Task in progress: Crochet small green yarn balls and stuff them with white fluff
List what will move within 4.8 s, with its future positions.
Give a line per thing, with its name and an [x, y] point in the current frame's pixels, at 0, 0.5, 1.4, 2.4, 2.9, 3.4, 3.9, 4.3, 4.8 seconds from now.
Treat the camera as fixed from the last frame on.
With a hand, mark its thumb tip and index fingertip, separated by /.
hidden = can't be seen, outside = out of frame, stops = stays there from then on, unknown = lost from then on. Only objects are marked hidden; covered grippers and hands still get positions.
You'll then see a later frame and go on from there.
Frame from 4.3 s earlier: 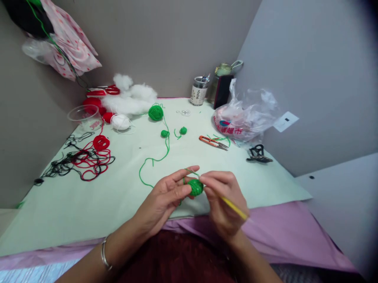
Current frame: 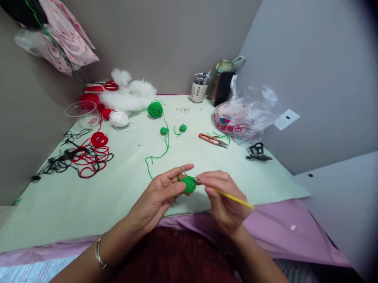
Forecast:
yellow-handled crochet hook: [235, 199] [226, 201] [227, 170] [209, 223] [240, 191] [238, 183] [228, 175] [233, 176] [229, 183]
left hand: [189, 182]/[193, 166] [196, 190]/[194, 164] [197, 195]/[196, 167] [192, 183]/[191, 166] [194, 193]/[191, 164] [193, 192]/[192, 167] [193, 195]/[187, 158] [190, 193]/[186, 157] [187, 190]/[186, 157]
right hand: [206, 187]/[197, 184] [200, 184]/[193, 181] [212, 173]/[204, 176] [195, 192]/[183, 191] [213, 186]/[206, 185] [216, 179]/[209, 179] [215, 175]/[207, 179] [214, 178]/[204, 180] [203, 184]/[195, 186]

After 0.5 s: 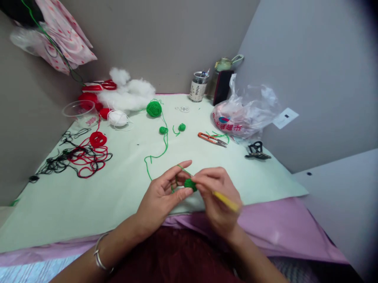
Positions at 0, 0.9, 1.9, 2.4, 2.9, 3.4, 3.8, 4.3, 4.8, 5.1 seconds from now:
yellow-handled crochet hook: [224, 200] [226, 169] [208, 222] [238, 190] [236, 182] [226, 174] [232, 175] [227, 182] [210, 230] [238, 188]
left hand: [195, 188]/[193, 163] [196, 194]/[195, 166] [191, 182]/[190, 165] [193, 192]/[190, 163] [191, 191]/[191, 166] [192, 194]/[186, 157] [189, 192]/[185, 156] [185, 189]/[185, 157] [193, 185]/[191, 164] [190, 188]/[187, 161]
right hand: [199, 183]/[192, 180] [211, 172]/[203, 175] [194, 191]/[181, 190] [212, 185]/[205, 184] [215, 178]/[208, 178] [214, 174]/[206, 178] [212, 177]/[203, 179] [202, 183]/[194, 185] [190, 195]/[188, 193] [213, 182]/[206, 181]

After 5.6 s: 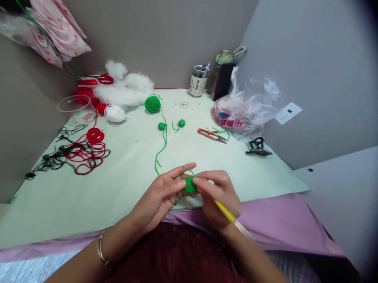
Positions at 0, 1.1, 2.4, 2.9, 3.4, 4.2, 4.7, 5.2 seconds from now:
yellow-handled crochet hook: [224, 211] [227, 170] [215, 223] [236, 183] [232, 174] [208, 220] [230, 178] [226, 170]
left hand: [190, 180]/[195, 164] [189, 192]/[190, 163] [190, 184]/[196, 167] [192, 192]/[190, 160] [191, 186]/[191, 162] [193, 184]/[186, 158] [191, 188]/[193, 164] [192, 192]/[191, 165]
right hand: [198, 188]/[193, 182] [208, 174]/[198, 178] [196, 195]/[186, 193] [213, 180]/[205, 180] [213, 174]/[206, 176] [193, 191]/[184, 186] [210, 179]/[201, 180] [212, 173]/[204, 177]

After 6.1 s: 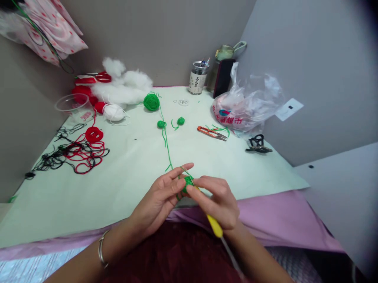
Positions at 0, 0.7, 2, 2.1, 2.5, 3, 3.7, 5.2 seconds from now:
yellow-handled crochet hook: [213, 223] [225, 181] [230, 182] [232, 191] [228, 187] [237, 183] [232, 177] [226, 184]
left hand: [189, 179]/[194, 165] [193, 187]/[189, 160] [193, 189]/[191, 166] [193, 188]/[191, 166] [193, 187]/[191, 166] [187, 182]/[191, 164] [188, 179]/[193, 166] [196, 187]/[194, 164]
right hand: [193, 191]/[184, 189] [202, 178]/[195, 175] [205, 182]/[196, 181] [205, 186]/[196, 184] [203, 184]/[193, 183] [214, 178]/[205, 177] [213, 175]/[204, 175] [203, 180]/[194, 178]

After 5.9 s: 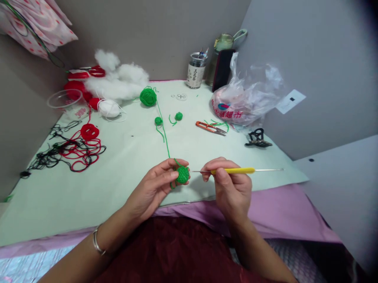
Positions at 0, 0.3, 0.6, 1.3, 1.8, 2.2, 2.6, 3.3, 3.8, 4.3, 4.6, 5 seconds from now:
yellow-handled crochet hook: [235, 171] [235, 171] [235, 185] [238, 189] [228, 202] [225, 165] [207, 212] [234, 174] [229, 182] [227, 170] [222, 169] [223, 164]
green crochet piece with working yarn: [183, 175] [183, 176] [184, 176] [185, 176] [186, 179] [187, 181] [185, 176] [184, 179] [188, 181] [187, 182] [187, 182] [183, 182]
left hand: [182, 171]/[186, 165] [184, 173]/[187, 166] [185, 175]/[188, 166] [186, 176]/[187, 168] [188, 178]/[189, 160] [188, 183]/[187, 155] [189, 180]/[184, 155] [189, 182]/[183, 156] [190, 184]/[188, 157] [188, 181]/[191, 161] [194, 189]/[188, 158] [194, 188]/[190, 159]
right hand: [217, 169]/[206, 170] [216, 167]/[205, 169] [207, 177]/[199, 173] [210, 180]/[201, 176] [200, 184]/[192, 177] [213, 164]/[203, 169] [193, 186]/[182, 183] [215, 171]/[206, 172] [202, 176]/[192, 175] [208, 169]/[199, 172] [203, 169]/[193, 171] [210, 166]/[197, 171]

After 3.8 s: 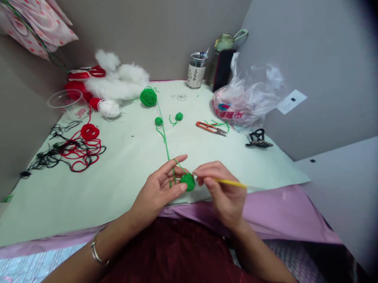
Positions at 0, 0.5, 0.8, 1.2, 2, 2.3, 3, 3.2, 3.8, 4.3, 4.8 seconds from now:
yellow-handled crochet hook: [230, 182] [227, 170] [223, 169] [223, 165] [228, 185] [228, 168] [231, 167] [222, 182] [224, 166] [202, 213] [229, 186]
left hand: [190, 184]/[188, 157] [188, 182]/[191, 162] [194, 190]/[188, 158] [194, 189]/[190, 160] [187, 184]/[185, 155] [188, 188]/[185, 155] [188, 182]/[192, 162] [194, 194]/[192, 160] [194, 193]/[195, 164] [181, 167]/[190, 163] [187, 184]/[192, 156]
right hand: [202, 176]/[193, 176] [209, 169]/[199, 172] [203, 170]/[193, 172] [210, 167]/[197, 172] [200, 180]/[192, 177] [213, 169]/[205, 172] [218, 167]/[208, 172] [199, 177]/[190, 176] [207, 170]/[196, 175] [193, 191]/[179, 192] [205, 183]/[196, 178]

